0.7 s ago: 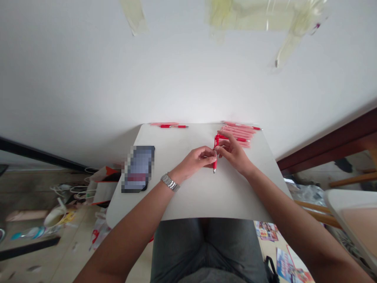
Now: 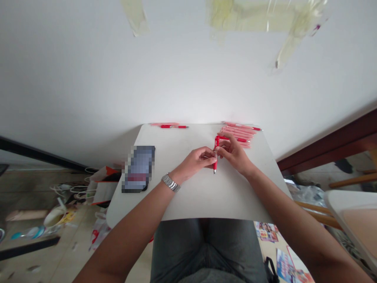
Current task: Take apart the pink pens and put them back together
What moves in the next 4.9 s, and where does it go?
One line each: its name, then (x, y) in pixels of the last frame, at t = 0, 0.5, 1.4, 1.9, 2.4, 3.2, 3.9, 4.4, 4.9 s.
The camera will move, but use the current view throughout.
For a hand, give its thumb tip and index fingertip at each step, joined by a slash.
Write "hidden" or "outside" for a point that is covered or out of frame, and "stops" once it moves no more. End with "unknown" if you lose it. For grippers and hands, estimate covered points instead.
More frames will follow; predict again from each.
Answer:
red click pen: (216, 154) (216, 154) (215, 154) (216, 153) (220, 146) (218, 150) (216, 146) (232, 137) (234, 137)
left hand: (219, 160)/(216, 158) (219, 160)/(216, 158) (219, 160)/(216, 158) (218, 159)/(215, 158) (209, 146)/(208, 146) (208, 145)/(206, 146) (203, 143)/(203, 141) (200, 145)/(200, 146) (200, 145)/(200, 147)
right hand: (216, 149)/(218, 136) (216, 149)/(217, 136) (216, 149)/(218, 134) (216, 148)/(215, 149) (219, 147)/(221, 147) (217, 152)/(216, 150) (220, 149)/(217, 149) (234, 138)/(232, 137) (236, 137)/(234, 135)

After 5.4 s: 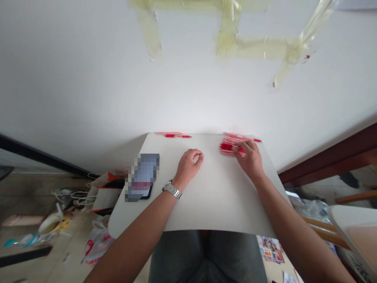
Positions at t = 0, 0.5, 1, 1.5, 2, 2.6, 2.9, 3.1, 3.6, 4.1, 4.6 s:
red click pen: (178, 136) (178, 136) (178, 136) (179, 137) (183, 137) (214, 145) (220, 152) (221, 152) (214, 156) (214, 159) (216, 161)
silver pen tip cone: (191, 137) (191, 137) (191, 137) (191, 136) (196, 132) (219, 131) (226, 139) (228, 139) (207, 141) (202, 151) (204, 151)
red rubber pen grip: (186, 137) (186, 137) (186, 137) (187, 136) (191, 134) (216, 138) (223, 145) (225, 145) (210, 148) (207, 154) (209, 155)
left hand: (203, 156)/(204, 157) (196, 149)/(197, 149) (165, 137)/(168, 134) (169, 139)/(170, 138) (176, 142)/(177, 142) (213, 160)/(211, 160) (217, 166)/(215, 166) (217, 166)/(215, 166) (200, 148)/(202, 146) (202, 150)/(203, 150) (204, 152)/(208, 151)
right hand: (235, 148)/(233, 146) (221, 157)/(219, 159) (220, 157)/(219, 159) (221, 157)/(219, 159) (221, 158)/(219, 160) (223, 152)/(220, 155) (219, 153)/(218, 156) (219, 154)/(219, 159) (213, 157)/(216, 162) (214, 159)/(212, 163) (216, 159)/(214, 171)

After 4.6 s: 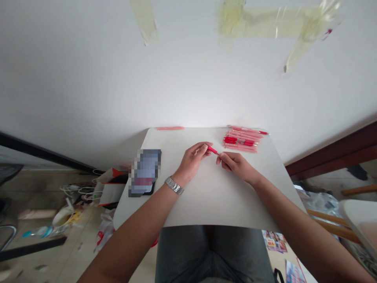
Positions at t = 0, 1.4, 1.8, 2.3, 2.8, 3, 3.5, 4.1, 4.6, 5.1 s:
silver pen tip cone: (207, 145) (211, 151) (211, 151) (211, 151) (200, 147) (199, 149) hidden hidden (200, 151) (200, 151)
red rubber pen grip: (213, 149) (216, 153) (216, 152) (217, 154) stops
left hand: (207, 146)/(212, 145) (213, 151)/(214, 150) (213, 151)/(214, 150) (212, 150)/(213, 149) (204, 147)/(203, 144) (202, 150)/(203, 147) (203, 152)/(204, 147) (208, 150)/(209, 149) (196, 147)/(197, 147) (195, 150)/(198, 149)
right hand: (220, 154)/(217, 166) (219, 158)/(220, 159) (220, 157)/(219, 158) (219, 159)/(221, 156) (221, 158)/(224, 155) (222, 157)/(224, 155) (222, 158)/(224, 156) stops

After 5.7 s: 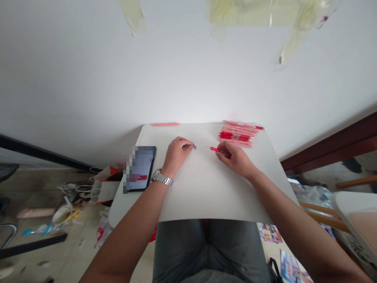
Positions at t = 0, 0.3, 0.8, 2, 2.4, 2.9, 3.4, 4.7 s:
red rubber pen grip: (215, 149) (215, 149) (211, 150) (184, 139) stops
thin red ink refill: hidden hidden hidden (214, 149) (214, 149) (213, 149) (209, 149) (181, 148)
left hand: (191, 146)/(195, 146) (191, 142)/(193, 141) (209, 153)/(209, 150) (185, 140)/(185, 140) (187, 143)/(186, 142) (194, 143)/(195, 137) (203, 147)/(203, 147) (181, 139)/(180, 139)

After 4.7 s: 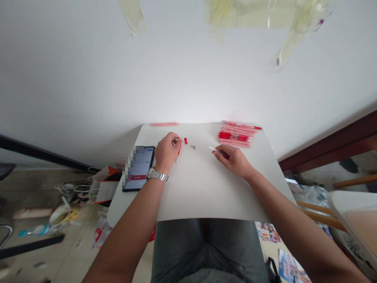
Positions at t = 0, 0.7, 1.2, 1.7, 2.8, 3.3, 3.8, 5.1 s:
red click pen: (221, 153) (219, 155) (217, 157) (216, 157) (212, 155) (216, 154) (217, 155) (220, 156)
clear plastic pen tube: (214, 149) (210, 151) (208, 154) (207, 152) (204, 150) (209, 149) (207, 149) (205, 155)
left hand: (180, 140)/(179, 139) (208, 154)/(209, 150) (207, 154)/(203, 160) (207, 148)/(202, 156) (195, 132)/(198, 137) (206, 140)/(207, 139) (205, 145)/(204, 140) (209, 150)/(204, 144)
right hand: (215, 153)/(215, 155) (213, 156)/(210, 156) (212, 159)/(212, 164) (211, 157)/(209, 163) (207, 153)/(204, 161) (208, 154)/(211, 153) (210, 153)/(212, 154) (206, 164)/(206, 148)

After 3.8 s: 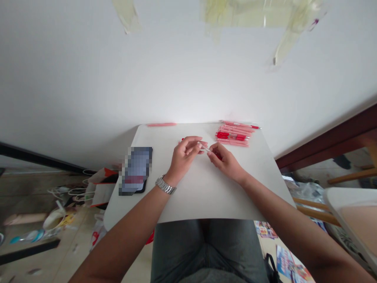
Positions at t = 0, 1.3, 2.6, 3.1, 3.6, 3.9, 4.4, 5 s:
red click pen: (215, 155) (218, 156) (221, 152) (221, 151) (221, 151) (220, 152) (219, 155) (221, 143)
left hand: (203, 145)/(202, 140) (207, 150)/(202, 144) (202, 155)/(205, 145) (201, 157)/(205, 149) (202, 153)/(205, 145) (203, 151)/(205, 145) (207, 154)/(209, 151) (201, 148)/(202, 147)
right hand: (208, 153)/(210, 155) (204, 165)/(204, 148) (212, 154)/(209, 147) (213, 150)/(210, 148) (215, 149)/(209, 147) (214, 151)/(207, 145) (212, 155)/(207, 149) (220, 141)/(222, 141)

